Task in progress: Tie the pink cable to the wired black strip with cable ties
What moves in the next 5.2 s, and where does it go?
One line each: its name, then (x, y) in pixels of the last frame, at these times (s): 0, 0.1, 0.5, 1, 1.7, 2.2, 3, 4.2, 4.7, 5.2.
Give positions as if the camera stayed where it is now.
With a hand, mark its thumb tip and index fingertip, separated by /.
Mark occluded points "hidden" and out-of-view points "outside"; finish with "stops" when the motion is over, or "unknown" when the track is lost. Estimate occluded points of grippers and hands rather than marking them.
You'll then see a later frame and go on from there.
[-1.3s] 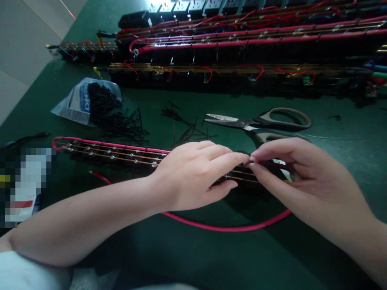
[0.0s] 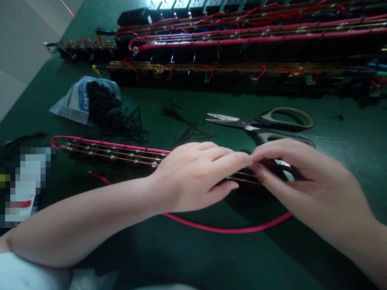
black strip with copper wires: (166, 165) (166, 165) (166, 166) (166, 166) (165, 166) (165, 166) (162, 165) stops
black cable tie: (250, 160) (250, 159) (252, 164) hidden hidden hidden hidden (236, 150) (238, 152) (243, 146)
left hand: (234, 176)/(247, 162) (234, 176)/(246, 163) (236, 178)/(246, 159) (235, 180)/(246, 159) (234, 176)/(239, 161) (234, 175)/(240, 163) (236, 178)/(243, 163) (232, 177)/(234, 159) (232, 178)/(236, 156) (232, 177)/(235, 161)
right hand: (252, 162)/(248, 163) (253, 161)/(248, 163) (257, 165)/(251, 168) (256, 183)/(242, 189) (250, 177)/(248, 182) (250, 181)/(237, 185) (257, 173)/(248, 188) (240, 146)/(241, 157) (242, 143)/(244, 155) (242, 179)/(255, 177)

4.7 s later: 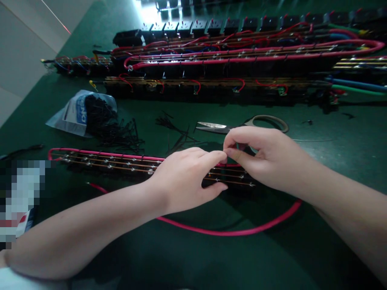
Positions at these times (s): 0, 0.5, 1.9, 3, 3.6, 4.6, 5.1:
black strip with copper wires: (154, 172) (155, 171) (153, 171) (152, 171) (164, 175) (158, 174) (158, 174)
pink cable: (160, 160) (161, 160) (160, 159) (161, 160) (171, 161) (166, 160) (166, 160)
black cable tie: (226, 156) (229, 151) (226, 155) hidden hidden (198, 149) (198, 149)
left hand: (221, 180)/(224, 160) (221, 179)/(223, 165) (223, 178)/(222, 165) (218, 179)/(218, 168) (130, 148)/(138, 114) (152, 140)/(156, 143) (136, 138)/(140, 130)
right hand: (227, 148)/(230, 158) (230, 181)/(242, 177) (226, 146)/(229, 160) (228, 147)/(234, 158) stops

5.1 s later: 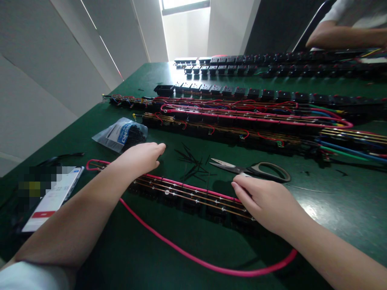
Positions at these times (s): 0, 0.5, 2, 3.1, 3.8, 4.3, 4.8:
black cable tie: hidden hidden hidden (192, 157) (243, 240) (256, 196) (248, 201)
left hand: (156, 160)/(160, 155) (153, 159)/(155, 161) (162, 161)/(162, 164) (188, 161)/(187, 164) (256, 250)/(253, 254) (231, 256)/(236, 261) (236, 228)/(234, 215)
right hand: (232, 183)/(239, 196) (233, 183)/(240, 196) (232, 184)/(239, 196) (231, 185)/(239, 197) (246, 234)/(265, 260) (261, 185)/(256, 200) (249, 192)/(250, 207)

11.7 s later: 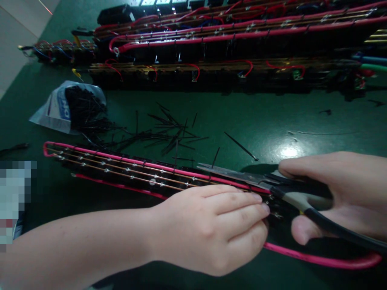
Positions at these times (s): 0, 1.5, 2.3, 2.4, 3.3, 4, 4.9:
left hand: (265, 237)/(265, 225) (259, 235)/(265, 227) (257, 233)/(264, 225) (258, 234)/(264, 224) (261, 236)/(264, 225) (263, 235)/(263, 227) (259, 232)/(261, 224)

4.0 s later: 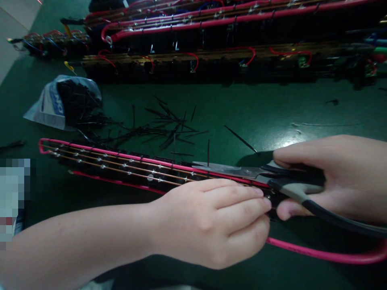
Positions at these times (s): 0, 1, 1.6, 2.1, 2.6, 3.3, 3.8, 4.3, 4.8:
black strip with copper wires: (159, 177) (159, 177) (160, 176) (158, 177) (159, 176) (159, 176) (158, 177) (164, 183) (168, 188)
pink cable: (167, 164) (167, 163) (168, 163) (166, 163) (167, 163) (167, 164) (166, 164) (172, 169) (176, 175)
scissors with black and grey handles: (262, 176) (264, 174) (259, 172) (256, 170) (255, 173) (253, 172) (253, 175) (257, 174) (246, 183)
left hand: (265, 230)/(265, 221) (261, 227)/(263, 219) (261, 227)/(264, 218) (261, 228)/(262, 221) (263, 229)/(263, 220) (262, 229)/(263, 220) (260, 227)/(261, 221) (267, 253)/(270, 239) (270, 278)/(279, 253)

